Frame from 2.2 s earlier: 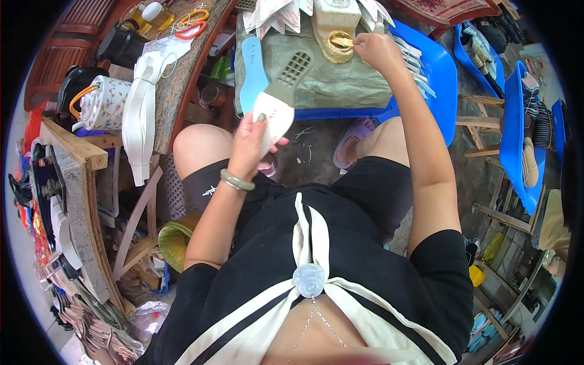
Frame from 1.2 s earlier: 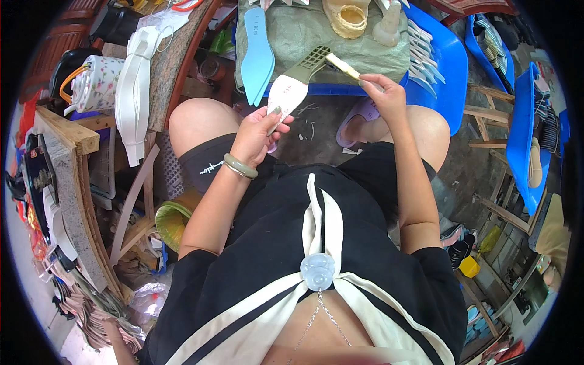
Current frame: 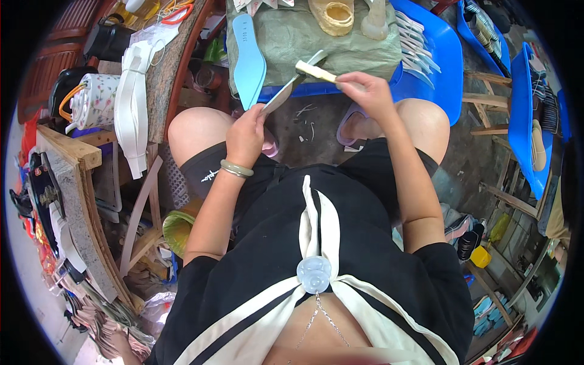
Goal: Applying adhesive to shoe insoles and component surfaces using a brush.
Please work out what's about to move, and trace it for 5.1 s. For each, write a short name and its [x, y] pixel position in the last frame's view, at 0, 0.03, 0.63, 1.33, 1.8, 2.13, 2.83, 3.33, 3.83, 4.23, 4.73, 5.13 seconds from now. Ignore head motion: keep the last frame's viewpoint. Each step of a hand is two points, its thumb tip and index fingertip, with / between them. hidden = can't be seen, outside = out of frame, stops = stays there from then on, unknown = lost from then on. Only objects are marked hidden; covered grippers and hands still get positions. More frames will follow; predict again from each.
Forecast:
yellow glue brush: [323, 75] [324, 73] [366, 59] [333, 54] [292, 80] [312, 54] [346, 53] [313, 90] [361, 21] [348, 16] [314, 90] [344, 49]
blue insole with white and olive underside: [290, 86] [289, 86] [282, 81] [294, 77] [290, 75] [290, 75] [290, 75] [288, 74] [277, 65] [249, 54] [280, 63] [286, 82]
left hand: [263, 117]/[265, 108] [262, 116]/[264, 108] [254, 120]/[256, 112] [271, 117]/[273, 109] [276, 106]/[276, 100] [274, 104]/[275, 100] [273, 102]/[277, 99] [273, 103]/[275, 101] [261, 99]/[244, 86] [238, 93]/[246, 99] [264, 95]/[269, 96] [259, 116]/[264, 114]
right hand: [349, 78]/[346, 72] [348, 77]/[346, 71] [382, 80]/[379, 71] [349, 74]/[347, 67] [315, 86]/[312, 79] [330, 64]/[328, 60] [357, 64]/[356, 60] [339, 97]/[333, 91] [372, 30]/[373, 26] [360, 22]/[359, 20] [343, 100]/[339, 90] [363, 61]/[361, 55]

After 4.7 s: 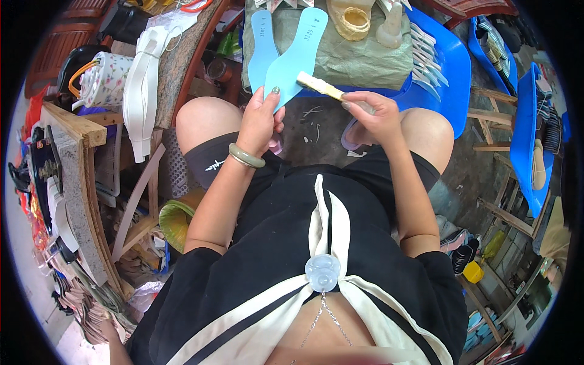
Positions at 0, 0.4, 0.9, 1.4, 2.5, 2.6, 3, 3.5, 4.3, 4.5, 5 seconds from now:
yellow glue brush: [327, 89] [359, 53] [339, 70] [319, 83] [359, 65] [345, 86] [358, 44] [311, 85] [389, 56] [394, 64] [414, 69]
blue insole with white and olive underside: [297, 60] [301, 79] [310, 85] [309, 86] [309, 64] [305, 64] [312, 68] [310, 72] outside outside hidden
left hand: [278, 90]/[282, 91] [272, 109]/[275, 108] [286, 111]/[290, 111] [289, 115]/[289, 116] [282, 96]/[286, 92] [282, 95]/[285, 91] [291, 101]/[291, 96] [291, 105]/[288, 105] [276, 30]/[272, 29] outside outside
right hand: [354, 102]/[351, 92] [377, 67]/[375, 61] [363, 83]/[360, 75] [341, 99]/[339, 90] [378, 86]/[378, 78] [364, 106]/[363, 99] [371, 68]/[371, 61] [329, 102]/[327, 93] [403, 76]/[402, 70] [407, 88]/[406, 81] [422, 95]/[423, 89]

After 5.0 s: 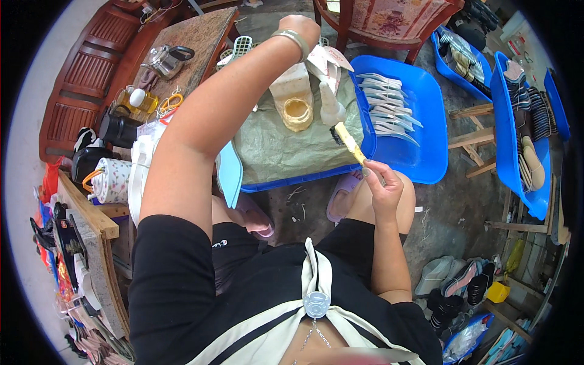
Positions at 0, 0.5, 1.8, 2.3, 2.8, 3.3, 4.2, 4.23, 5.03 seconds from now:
yellow glue brush: [352, 146] [361, 146] [304, 106] [315, 123] [285, 189] [299, 146] [282, 163] [286, 156] [276, 176]
blue insole with white and olive underside: [229, 167] [229, 167] [224, 158] [198, 184] [241, 183] [247, 188] [250, 190] [250, 190] [248, 185]
left hand: [308, 37]/[305, 38] [312, 69]/[311, 66] [238, 180]/[224, 167] [200, 204]/[202, 198] [240, 203]/[245, 196] [246, 206]/[251, 201] [243, 208]/[243, 203] [243, 208]/[242, 203] [244, 202]/[249, 201]
right hand: [365, 171]/[366, 163] [373, 173]/[374, 165] [316, 107]/[316, 104] [328, 132]/[330, 127] [307, 199]/[304, 191] [309, 154]/[310, 148] [295, 168]/[297, 163] [299, 162]/[301, 158] [292, 186]/[290, 181]

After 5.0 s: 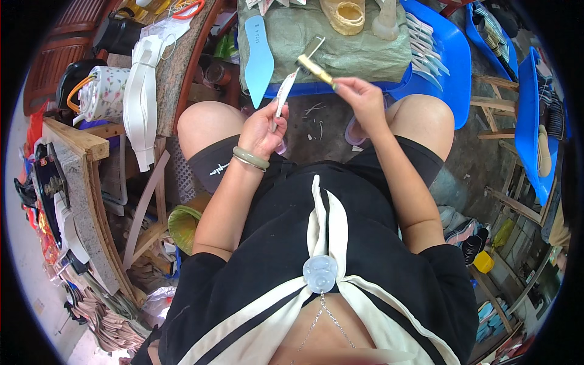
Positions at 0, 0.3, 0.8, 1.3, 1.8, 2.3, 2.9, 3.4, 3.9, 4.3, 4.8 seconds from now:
yellow glue brush: [321, 74] [307, 88] [367, 20] [357, 14] [364, 60] [354, 55] [344, 63] [303, 97] [361, 49] [343, 91] [375, 82]
blue insole with white and olive underside: [292, 76] [288, 76] [285, 71] [280, 66] [288, 62] [299, 80] [308, 90] [306, 88] [306, 89] [307, 53] outside
left hand: [275, 101]/[282, 101] [275, 100]/[278, 103] [275, 104]/[274, 105] [271, 103]/[279, 105] [279, 95]/[285, 98] [278, 110]/[285, 110] [287, 118]/[292, 121] [289, 117]/[293, 118] [281, 117]/[287, 118] [286, 85]/[291, 86] outside
right hand: [339, 87]/[336, 82] [332, 97]/[327, 91] [378, 33]/[378, 30] [369, 17]/[369, 15] [382, 73]/[381, 67] [374, 71]/[371, 65] [372, 69]/[368, 63] [332, 107]/[327, 99] [378, 66]/[376, 59] [362, 110]/[361, 103] [394, 108]/[390, 101]

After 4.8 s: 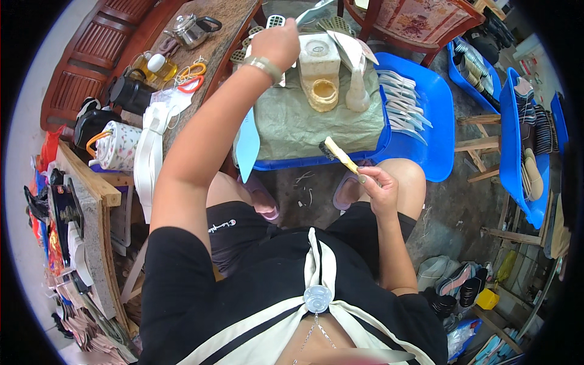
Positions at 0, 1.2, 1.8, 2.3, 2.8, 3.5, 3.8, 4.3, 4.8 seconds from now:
yellow glue brush: [343, 157] [336, 93] [330, 94] [301, 171] [329, 125] [286, 165] [318, 128] [325, 125] [297, 150]
blue insole with white and olive underside: [247, 141] [238, 127] [277, 151] [274, 156] [272, 153] [276, 160] [278, 157] [274, 154] [275, 154]
left hand: [293, 37]/[287, 31] [244, 158]/[234, 146] [267, 171]/[272, 167] [264, 181]/[271, 175] [258, 177]/[263, 171] [264, 181]/[264, 177] [264, 182]/[262, 179] [261, 177]/[266, 173] [261, 178]/[263, 183]
right hand: [361, 179]/[358, 172] [347, 100]/[348, 97] [342, 97]/[343, 95] [322, 180]/[320, 173] [339, 131]/[340, 127] [306, 174]/[304, 167] [332, 135]/[332, 130] [336, 135]/[336, 132] [315, 159]/[312, 153]

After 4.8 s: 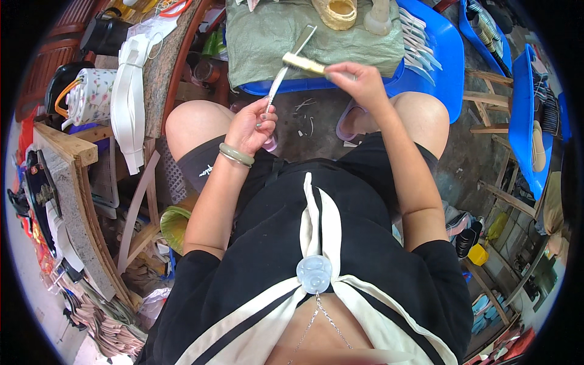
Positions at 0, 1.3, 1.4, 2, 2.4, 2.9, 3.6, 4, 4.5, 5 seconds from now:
yellow glue brush: [311, 67] [347, 54] [325, 79] [343, 52] [336, 54] [285, 93] [340, 64] [327, 93] [368, 93] [385, 82]
blue insole with white and olive underside: [285, 69] [272, 62] [274, 66] [280, 88] [292, 91] [290, 88] [290, 68] [304, 34] outside hidden
left hand: [265, 99]/[268, 105] [258, 95]/[264, 95] [258, 97]/[264, 97] [255, 118]/[261, 116] [265, 119]/[271, 118] [268, 116]/[273, 117] [263, 98]/[269, 99] [282, 65]/[283, 62] outside outside
right hand: [333, 77]/[328, 71] [365, 68]/[363, 63] [349, 93]/[345, 85] [362, 61]/[360, 56] [360, 62]/[357, 56] [314, 101]/[309, 94] [358, 84]/[356, 76] [352, 109]/[346, 102] [389, 116]/[381, 108] [405, 110]/[395, 101]

